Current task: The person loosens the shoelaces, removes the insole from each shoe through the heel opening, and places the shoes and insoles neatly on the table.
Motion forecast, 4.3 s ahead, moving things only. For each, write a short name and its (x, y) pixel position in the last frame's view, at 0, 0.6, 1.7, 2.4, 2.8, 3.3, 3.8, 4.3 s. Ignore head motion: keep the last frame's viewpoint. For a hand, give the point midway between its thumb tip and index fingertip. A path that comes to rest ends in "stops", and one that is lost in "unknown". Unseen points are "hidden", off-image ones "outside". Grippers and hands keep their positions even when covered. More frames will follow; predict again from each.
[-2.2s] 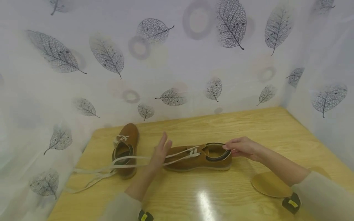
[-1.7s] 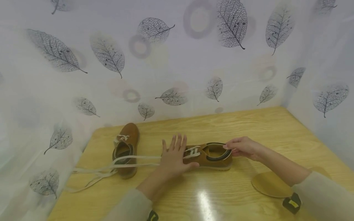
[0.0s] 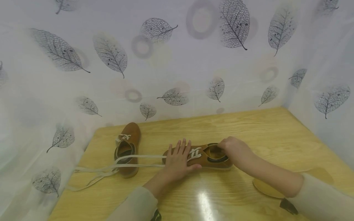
tan insole: hidden hidden hidden (216, 155) (217, 153) (218, 149) (222, 147) (223, 147)
right hand: (222, 150) (218, 155) (214, 158) (208, 150) (210, 148) (223, 142) (230, 139) (227, 153)

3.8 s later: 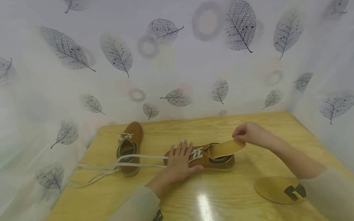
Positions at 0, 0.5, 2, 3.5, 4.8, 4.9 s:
tan insole: (225, 149) (226, 149) (230, 148) (241, 146) (257, 143) (263, 142)
right hand: (233, 141) (230, 155) (234, 149) (239, 147) (250, 146) (256, 145)

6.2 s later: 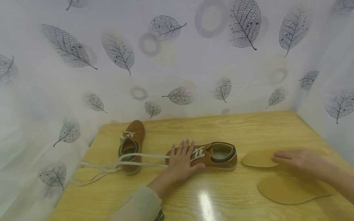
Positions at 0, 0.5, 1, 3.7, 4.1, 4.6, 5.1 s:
brown shoe with long loose white laces: (204, 157) (204, 156) (204, 157) (193, 159) (189, 161) (182, 161) (175, 156)
right hand: (279, 162) (277, 167) (276, 168) (213, 154) (207, 160) (197, 165) (185, 162)

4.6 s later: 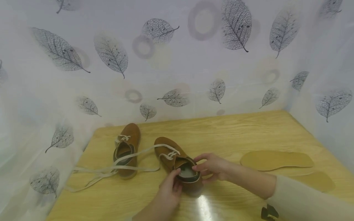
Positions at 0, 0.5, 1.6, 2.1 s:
brown shoe with long loose white laces: (178, 163) (170, 158) (159, 144) (158, 144)
left hand: (178, 170) (167, 163) (149, 145) (146, 143)
right hand: (193, 166) (181, 164) (164, 151) (163, 150)

